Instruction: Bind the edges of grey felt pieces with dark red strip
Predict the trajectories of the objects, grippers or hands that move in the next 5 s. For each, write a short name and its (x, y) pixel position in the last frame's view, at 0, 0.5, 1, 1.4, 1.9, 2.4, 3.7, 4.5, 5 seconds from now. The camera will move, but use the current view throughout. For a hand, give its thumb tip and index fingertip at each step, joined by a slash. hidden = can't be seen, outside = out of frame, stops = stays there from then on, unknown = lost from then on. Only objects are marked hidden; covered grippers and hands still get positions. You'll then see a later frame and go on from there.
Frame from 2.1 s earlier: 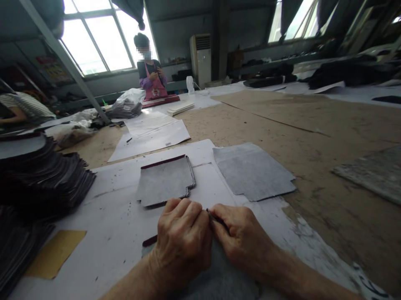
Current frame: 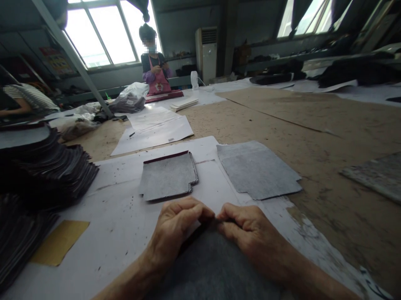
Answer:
grey felt piece with dark red backing: (210, 268) (210, 267) (211, 267) (212, 268) (216, 268) (216, 273) (210, 274) (207, 270) (192, 242)
left hand: (200, 205)/(211, 217) (211, 218)/(216, 216) (210, 215)/(212, 217) (211, 215)/(213, 217) (211, 220)/(213, 214) (204, 220)/(211, 222) (210, 224)/(211, 224) (211, 226)/(212, 233) (212, 228)/(217, 221)
right hand: (221, 223)/(224, 234) (219, 222)/(224, 232) (219, 223)/(228, 234) (221, 221)/(220, 226) (218, 217)/(214, 226) (216, 224)/(214, 234) (218, 222)/(217, 233) (219, 218)/(223, 232) unknown

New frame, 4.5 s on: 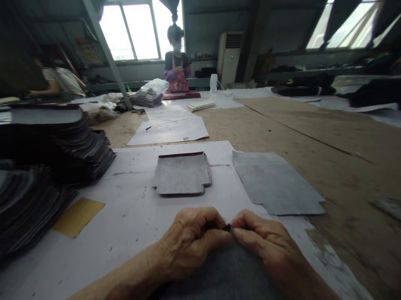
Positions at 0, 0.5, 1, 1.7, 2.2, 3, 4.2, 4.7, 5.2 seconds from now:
grey felt piece with dark red backing: (222, 275) (208, 246) (195, 219) (181, 170) (181, 172) stops
grey felt piece with dark red backing: (276, 182) (276, 182) (276, 182) (276, 182) (276, 182) (276, 182) (306, 167) (309, 167) (285, 190)
left hand: (227, 232)/(226, 239) (223, 234)/(229, 228) (161, 203)/(155, 220) (164, 152)/(167, 155) (164, 153)/(168, 154) (180, 177)/(187, 161) (281, 219)/(284, 214) (267, 201)/(255, 186) (265, 193)/(254, 179)

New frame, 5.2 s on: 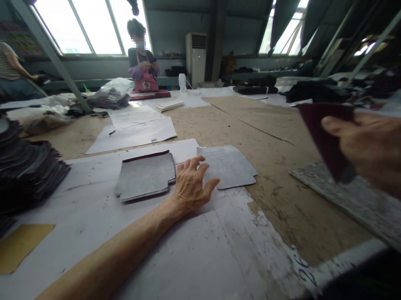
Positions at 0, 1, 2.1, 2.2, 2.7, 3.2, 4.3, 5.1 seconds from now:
grey felt piece with dark red backing: (222, 179) (154, 271) (157, 261) (157, 260) (164, 255) (156, 261) (138, 274) (132, 265)
left hand: (216, 180)/(210, 170) (153, 223)/(161, 222) (145, 229)/(162, 228) (144, 229)/(162, 228) (143, 228)/(162, 227) (145, 228)/(162, 228) (122, 235)/(139, 231) (108, 233)/(121, 235)

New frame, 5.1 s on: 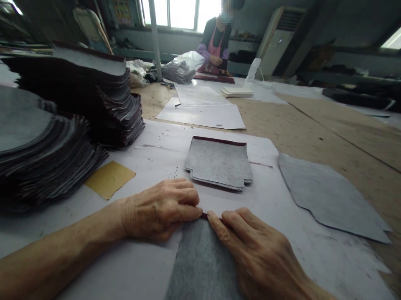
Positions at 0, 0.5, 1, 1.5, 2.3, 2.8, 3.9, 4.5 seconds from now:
grey felt piece with dark red backing: (207, 262) (206, 255) (203, 254) (202, 260) (208, 221) (238, 195) (226, 162) (226, 162)
left hand: (187, 213)/(197, 221) (179, 211)/(197, 222) (170, 225)/(185, 237) (171, 226)/(184, 236) (206, 205)/(193, 214) (215, 146)/(200, 157) (200, 133)/(197, 123) (307, 236)/(318, 223)
right hand: (232, 237)/(209, 219) (219, 229)/(200, 215) (217, 223)/(191, 208) (216, 223)/(186, 211) (232, 210)/(231, 217) (282, 157)/(284, 166) unknown

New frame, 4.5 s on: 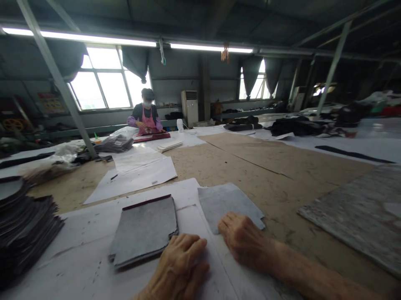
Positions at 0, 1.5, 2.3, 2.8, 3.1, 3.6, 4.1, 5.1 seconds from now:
grey felt piece with dark red backing: (230, 204) hidden outside outside outside outside outside outside
left hand: (205, 264)/(211, 244) (213, 214)/(209, 211) outside/(169, 272) outside/(167, 281) outside/(172, 278) (152, 297)/(175, 290) (152, 297)/(175, 289) (150, 293)/(177, 286)

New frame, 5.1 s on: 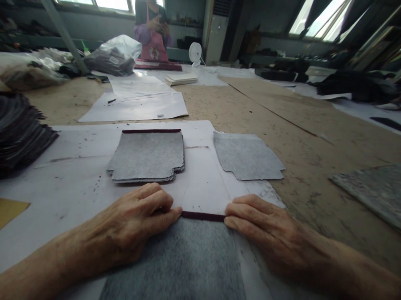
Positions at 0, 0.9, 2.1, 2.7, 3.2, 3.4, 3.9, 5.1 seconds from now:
grey felt piece with dark red backing: (182, 262) (172, 269) (150, 272) (137, 264) (140, 259) (139, 259) (140, 259) (134, 221)
left hand: (155, 214)/(185, 215) (157, 218)/(183, 216) (135, 221)/(153, 221) (123, 210)/(139, 213) (101, 259)/(128, 247) (101, 279)/(119, 266) (106, 278)/(130, 255) (64, 206)/(83, 214)
right hand: (246, 226)/(225, 226) (251, 191)/(237, 192) (185, 224)/(163, 217) (171, 220)/(146, 205) (172, 221)/(141, 207) (168, 218)/(136, 206) (170, 223)/(129, 205) (185, 188)/(196, 206)

